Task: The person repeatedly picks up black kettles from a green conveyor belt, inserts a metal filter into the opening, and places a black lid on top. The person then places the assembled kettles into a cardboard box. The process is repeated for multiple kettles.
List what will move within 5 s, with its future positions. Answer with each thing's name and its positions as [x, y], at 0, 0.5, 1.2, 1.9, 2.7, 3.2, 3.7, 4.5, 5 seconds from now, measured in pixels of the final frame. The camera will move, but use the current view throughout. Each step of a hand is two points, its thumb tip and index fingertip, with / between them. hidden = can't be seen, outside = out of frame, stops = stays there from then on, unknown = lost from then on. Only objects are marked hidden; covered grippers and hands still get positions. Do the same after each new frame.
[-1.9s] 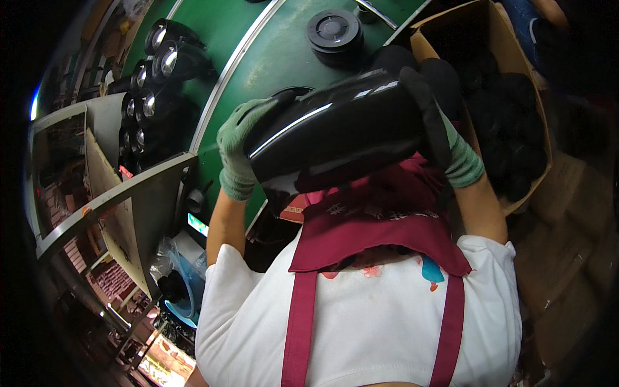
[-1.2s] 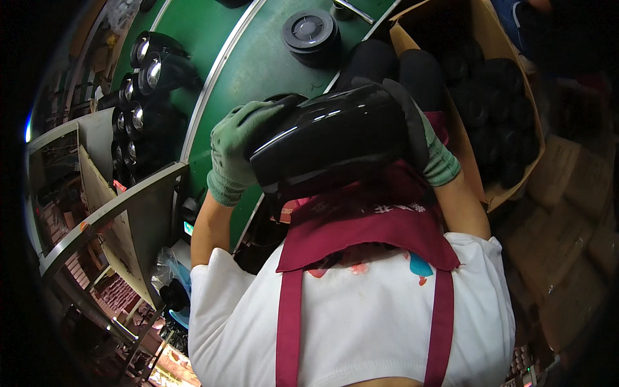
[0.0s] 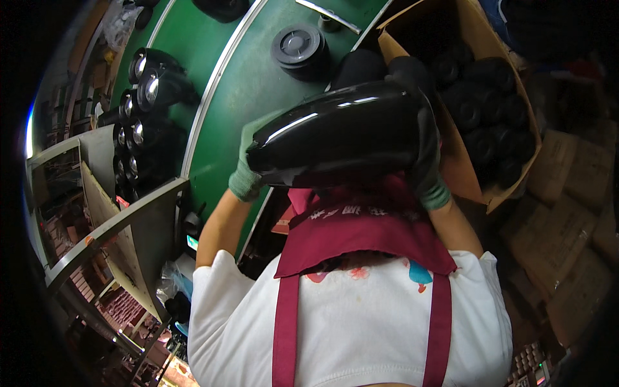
glossy black kettle: [337, 135] [410, 121] [411, 156] [380, 143] [385, 144] [394, 123] [371, 148] [374, 155] [373, 161]
round black kettle base cap: [418, 131] hidden hidden [382, 115] [385, 121] [392, 99] [365, 123] [373, 127] [376, 137]
metal T-handle wrench: [329, 18] [329, 18] [329, 18] [329, 18] [388, 95] [375, 101] [364, 107] [384, 107] [323, 24]
left hand: [288, 140]/[292, 111] [375, 181]/[357, 110] [396, 205]/[390, 171] [378, 158]/[369, 108] [378, 88]/[375, 82] [394, 93]/[409, 73] [369, 81]/[343, 73] [386, 85]/[387, 67] [354, 181]/[364, 145]
right hand: [403, 130]/[408, 89] [415, 109]/[406, 88] [434, 129]/[428, 108] [346, 28]/[359, 6] [402, 103]/[396, 76] [323, 139]/[309, 102] [364, 76]/[363, 65] [399, 116]/[415, 114] [345, 29]/[352, 17]

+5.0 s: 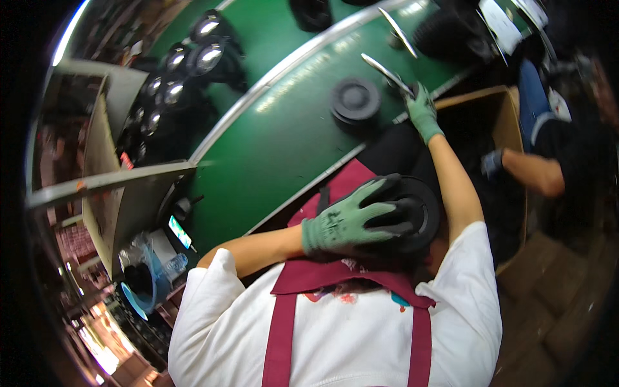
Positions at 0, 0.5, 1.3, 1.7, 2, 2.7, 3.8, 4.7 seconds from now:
glossy black kettle: [397, 232] [295, 49] [265, 29] stops
glossy black kettle: [216, 62] [216, 62] [263, 159] [341, 200] [321, 205] [285, 170] [323, 194] [344, 191]
round black kettle base cap: [355, 99] [355, 99] [355, 99] [355, 99] [355, 99] [346, 104] [381, 199] [413, 193]
left hand: [373, 242]/[398, 219] [255, 48]/[274, 48] [223, 156]/[225, 134] [295, 219]/[302, 178] [288, 211]/[293, 172] [275, 191]/[283, 171] [304, 199]/[319, 187] [301, 160]/[318, 157]
right hand: [405, 92]/[416, 82] [320, 60]/[325, 43] [301, 179]/[277, 163] [384, 207]/[389, 182] [375, 209]/[376, 195] [334, 121]/[349, 67] [363, 234]/[385, 157] [416, 171]/[399, 152]

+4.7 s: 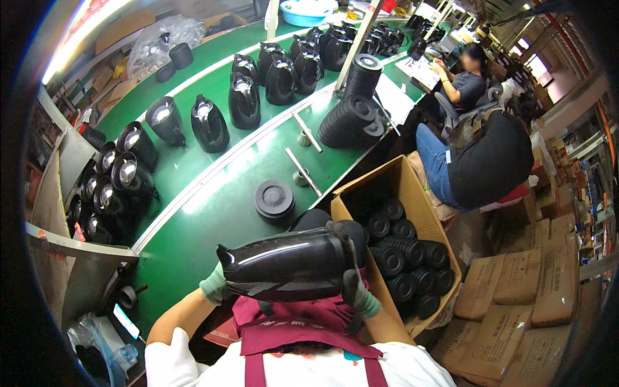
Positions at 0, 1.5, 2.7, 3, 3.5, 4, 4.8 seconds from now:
glossy black kettle: [288, 265] [333, 269] [319, 287] [324, 283] [313, 292] stops
round black kettle base cap: [345, 259] hidden [321, 265] [327, 261] [318, 271] stops
metal T-handle wrench: [303, 174] [303, 174] [303, 174] [323, 189] [339, 237] [328, 248] [316, 254]
left hand: [249, 243]/[262, 240] [287, 281]/[285, 228] [322, 299]/[321, 266] [320, 297]/[320, 259] [334, 249]/[323, 237] [319, 255]/[311, 243] [301, 257]/[312, 240]
right hand: [344, 240]/[326, 230] [334, 276]/[345, 248] [309, 189]/[329, 167] [338, 203]/[336, 194] [341, 240]/[329, 224] [331, 238]/[321, 224] [321, 249]/[315, 248]

